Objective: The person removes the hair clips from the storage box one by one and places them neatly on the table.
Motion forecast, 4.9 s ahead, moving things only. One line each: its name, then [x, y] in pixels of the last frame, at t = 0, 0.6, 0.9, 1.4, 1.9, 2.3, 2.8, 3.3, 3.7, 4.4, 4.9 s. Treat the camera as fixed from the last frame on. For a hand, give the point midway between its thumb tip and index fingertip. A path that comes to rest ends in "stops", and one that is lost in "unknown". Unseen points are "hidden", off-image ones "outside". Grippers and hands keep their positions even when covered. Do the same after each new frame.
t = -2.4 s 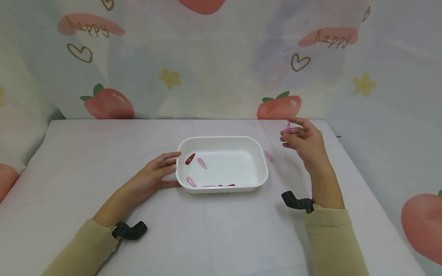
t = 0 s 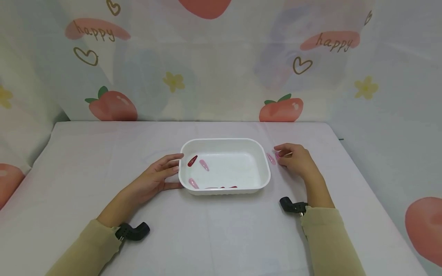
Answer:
red hair clip: [222, 187] [222, 187] [222, 187] [222, 187] [222, 187] [222, 187] [222, 187] [222, 187] [208, 175] stops
red hair clip: [233, 187] [233, 187] [233, 187] [233, 187] [233, 187] [233, 187] [233, 187] [233, 187] [223, 178] [211, 166] [212, 166]
light pink hair clip: [193, 183] [193, 183] [193, 183] [196, 181] [196, 174] stops
right hand: [284, 154] [246, 147] [204, 180] [204, 182] [207, 178] [205, 176] [218, 184] [226, 170] [216, 168] [222, 164] [217, 186]

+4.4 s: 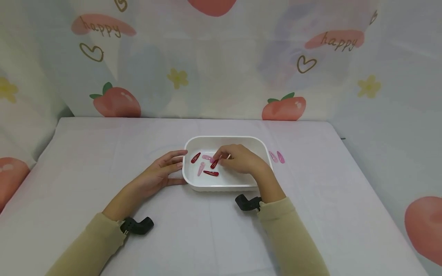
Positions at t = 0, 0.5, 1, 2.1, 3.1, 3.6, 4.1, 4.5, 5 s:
red hair clip: [211, 173] [211, 173] [211, 173] [208, 177] [215, 156] [243, 148] [276, 143] [284, 143] [290, 150]
right hand: [225, 162] [220, 183] [236, 164] [221, 173] [225, 159] [249, 152] [279, 137] [289, 135] [294, 141]

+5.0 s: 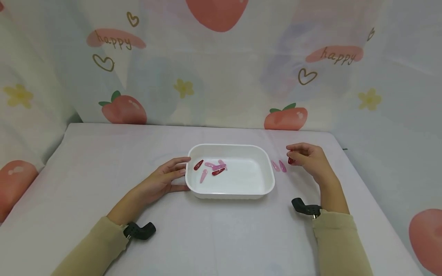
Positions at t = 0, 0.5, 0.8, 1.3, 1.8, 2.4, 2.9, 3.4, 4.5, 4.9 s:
red hair clip: [291, 158] [291, 165] [290, 167] [289, 167] stops
right hand: [295, 149] [295, 157] [293, 160] [293, 160] [294, 156] [268, 144] [232, 140] [220, 163] [222, 169] [219, 163]

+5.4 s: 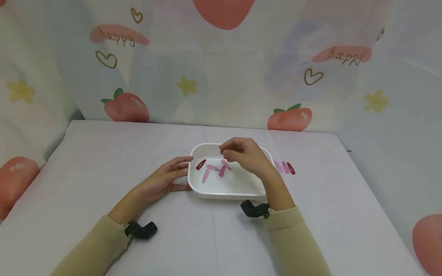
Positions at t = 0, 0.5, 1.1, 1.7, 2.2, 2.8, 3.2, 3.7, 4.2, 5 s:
red hair clip: [223, 153] [253, 149] [267, 148] [283, 146] [292, 149] [297, 155] [299, 160] [303, 169] [302, 170] [312, 163]
right hand: [230, 152] [257, 148] [271, 148] [287, 143] [297, 145] [301, 150] [303, 152] [306, 160] [305, 161] [316, 153]

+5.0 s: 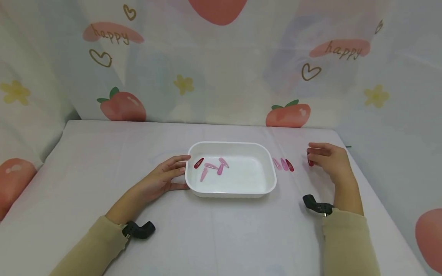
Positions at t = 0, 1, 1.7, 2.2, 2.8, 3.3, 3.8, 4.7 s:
red hair clip: [310, 159] [301, 162] [297, 166] stops
bright pink hair clip: [220, 169] [220, 169] [220, 169] [220, 169] [220, 169] [220, 169] [218, 171] [213, 161]
right hand: [315, 149] [307, 150] [301, 149] [269, 140] [229, 142] [225, 161] [227, 170] [222, 162]

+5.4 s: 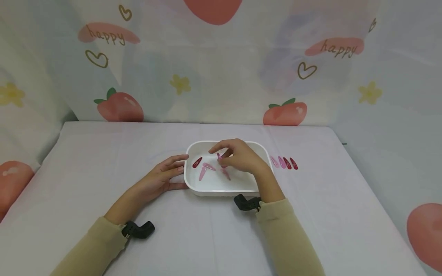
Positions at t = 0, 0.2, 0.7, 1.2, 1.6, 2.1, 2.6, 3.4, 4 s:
bright pink hair clip: [220, 157] [227, 149] [248, 146] [276, 143] [288, 143] [298, 146] [301, 151] [300, 161] [300, 163]
right hand: [223, 156] [231, 144] [253, 143] [280, 140] [293, 141] [303, 144] [306, 150] [306, 155] [293, 143]

